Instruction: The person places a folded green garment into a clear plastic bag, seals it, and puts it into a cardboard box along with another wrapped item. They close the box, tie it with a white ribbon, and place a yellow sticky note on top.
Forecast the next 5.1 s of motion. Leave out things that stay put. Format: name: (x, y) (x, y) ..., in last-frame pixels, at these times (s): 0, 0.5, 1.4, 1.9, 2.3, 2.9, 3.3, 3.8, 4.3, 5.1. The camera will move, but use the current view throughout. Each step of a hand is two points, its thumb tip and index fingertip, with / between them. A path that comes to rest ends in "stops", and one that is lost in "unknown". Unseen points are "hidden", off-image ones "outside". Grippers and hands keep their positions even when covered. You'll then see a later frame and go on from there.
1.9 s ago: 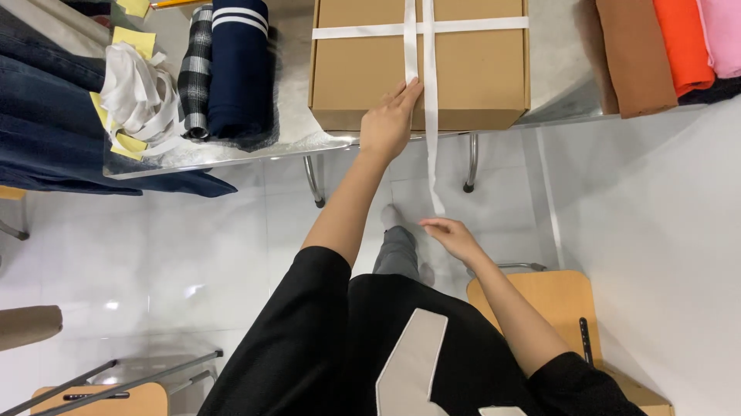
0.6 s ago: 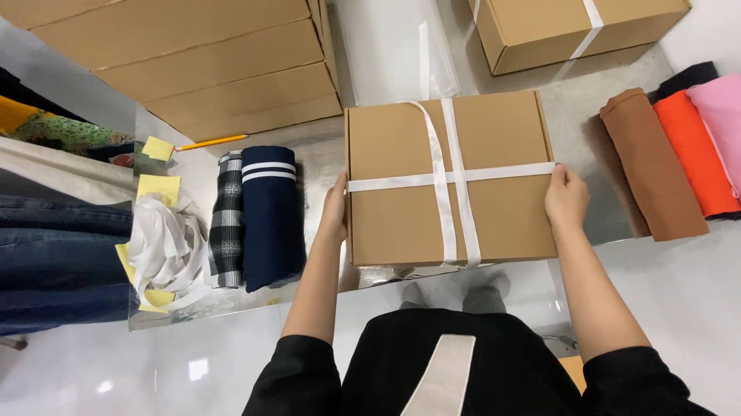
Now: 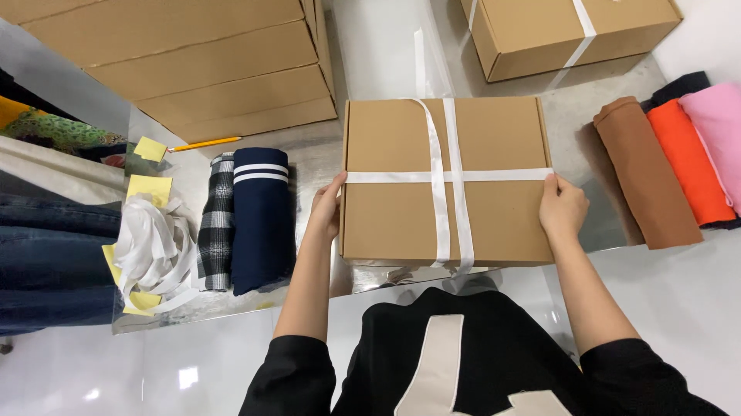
left hand: (346, 173)/(339, 185) (348, 170)/(340, 183) (431, 184)/(414, 165) (436, 188)/(418, 166) (439, 196)/(421, 172) (433, 192)/(418, 170) (432, 198)/(426, 179) (436, 200)/(443, 209) (459, 147)/(453, 129) (462, 130)/(461, 124)
right hand: (549, 179)/(548, 177) (549, 178)/(548, 175) (451, 124)/(438, 103) (447, 103)/(438, 101) (455, 97)/(451, 103) (473, 138)/(463, 129) (463, 222)/(457, 216) (465, 249)/(462, 246) (460, 265)/(460, 263) (463, 108)/(463, 100)

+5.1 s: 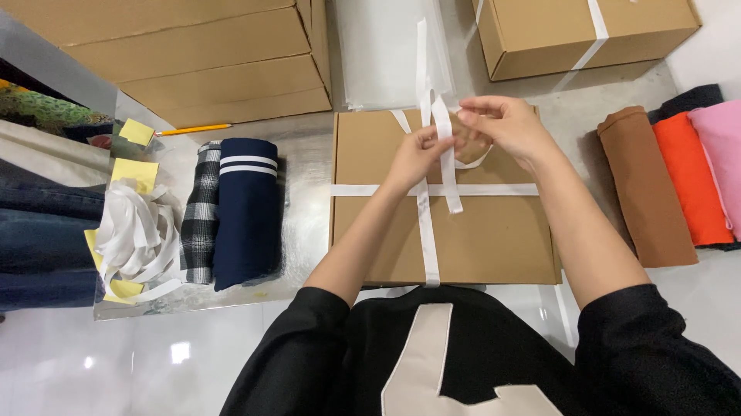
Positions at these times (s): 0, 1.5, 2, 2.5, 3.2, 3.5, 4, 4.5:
white ribbon: (442, 179) (439, 182) (442, 184) (439, 193) (436, 181) (436, 181) (437, 188) (431, 191)
left hand: (459, 137)/(458, 130) (448, 228)/(444, 221) (428, 275)/(417, 247) (435, 283)/(423, 248) (432, 279)/(424, 249) (431, 267)/(424, 239) (418, 224)/(411, 225) (402, 154)/(427, 161)
right hand: (460, 115)/(461, 106) (467, 207)/(460, 175) (481, 326)/(458, 321) outside outside (480, 339)/(470, 328) (415, 186)/(415, 180) (440, 202)/(419, 201)

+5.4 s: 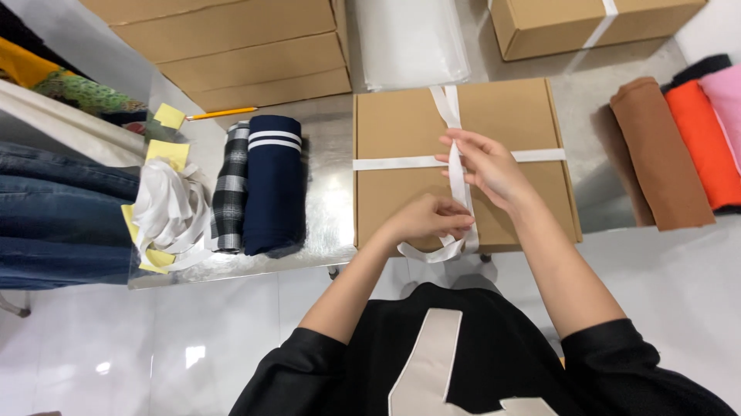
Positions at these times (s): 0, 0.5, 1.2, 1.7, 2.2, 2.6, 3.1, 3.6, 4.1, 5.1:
left hand: (475, 222)/(471, 216) (464, 192)/(468, 192) (412, 178)/(424, 174) (419, 150)/(426, 144) (454, 177)/(443, 135) (452, 184)/(436, 137) (446, 162)/(437, 144) (455, 91)/(447, 96) (456, 62)/(454, 81) (469, 185)/(447, 176)
right hand: (456, 141)/(446, 134) (459, 143)/(463, 113) (471, 178)/(451, 180) (466, 210)/(444, 209) (466, 200)/(445, 199) (469, 214)/(449, 206) (458, 194)/(446, 187) (448, 143)/(451, 148) (456, 72)/(460, 54) (443, 70)/(433, 66)

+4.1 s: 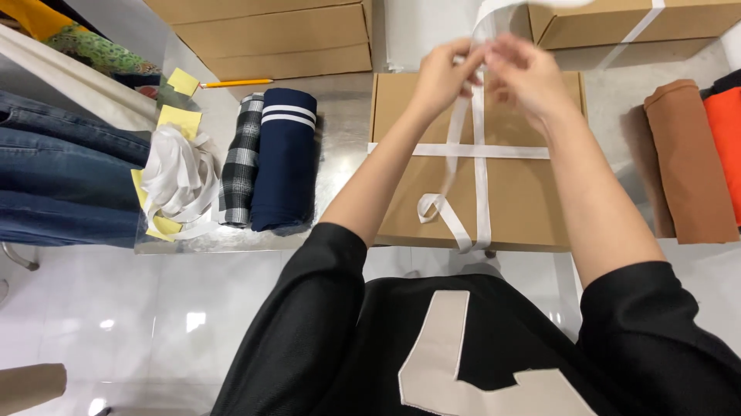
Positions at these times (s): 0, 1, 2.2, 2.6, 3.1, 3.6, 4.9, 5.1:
white ribbon: (470, 148) (473, 142) (481, 149) (476, 150) (479, 152) (486, 161) (475, 162) (466, 159)
left hand: (490, 46)/(485, 67) (488, 179)/(465, 168) (485, 168)/(480, 176) (482, 196)/(475, 199) (479, 245)/(476, 207) (476, 249)/(474, 218) (492, 185)/(474, 194) (477, 174)/(470, 178)
right hand: (488, 57)/(494, 38) (472, 55)/(462, 50) (486, 183)/(479, 189) (487, 172)/(483, 181) (486, 212)/(487, 228) (484, 227)/(486, 241) (465, 270)/(467, 277) (459, 278)/(465, 286)

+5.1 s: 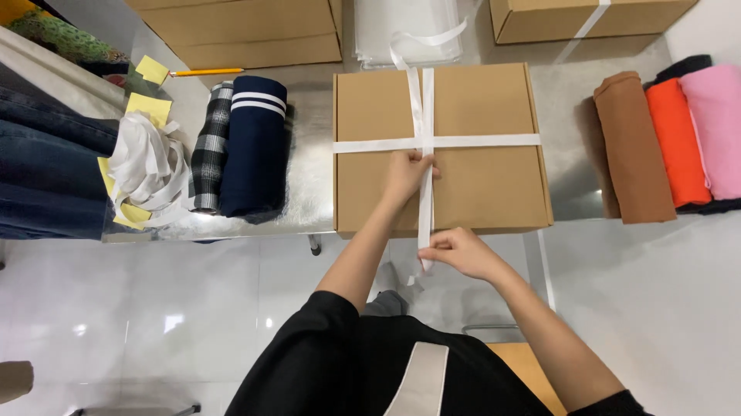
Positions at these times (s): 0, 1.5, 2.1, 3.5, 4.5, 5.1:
white ribbon: (425, 143) (421, 137) (428, 148) (420, 145) (409, 156) (409, 173)
left hand: (437, 159)/(431, 164) (425, 154)/(421, 166) (405, 155)/(427, 145) (389, 158)/(388, 164) (398, 104)/(402, 121) (410, 154)/(409, 163)
right hand: (418, 255)/(424, 263) (478, 49)/(475, 41) (562, 169)/(580, 154) (477, 158)/(480, 170) (452, 105)/(454, 131) (426, 156)/(426, 174)

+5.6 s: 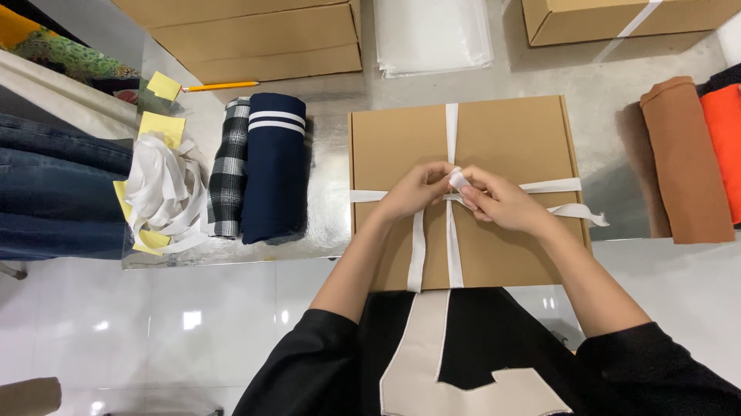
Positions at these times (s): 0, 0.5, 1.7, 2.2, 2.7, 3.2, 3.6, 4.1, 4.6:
white ribbon: (454, 194) (455, 193) (466, 197) (470, 198) (468, 195) (468, 195) (466, 196) (461, 187) (463, 190)
left hand: (455, 180)/(462, 178) (469, 195)/(470, 189) (470, 196)/(458, 175) (463, 200)/(477, 192) (460, 183)/(480, 176) (461, 187)/(480, 173) (459, 192)/(477, 173) (387, 178)/(387, 168) (446, 245)/(457, 246)
right hand: (464, 187)/(453, 187) (461, 190)/(446, 188) (485, 202)/(490, 179) (499, 189)/(499, 167) (492, 193)/(485, 175) (477, 188)/(477, 179) (482, 188)/(480, 183) (537, 192)/(539, 198) (505, 124)/(507, 126)

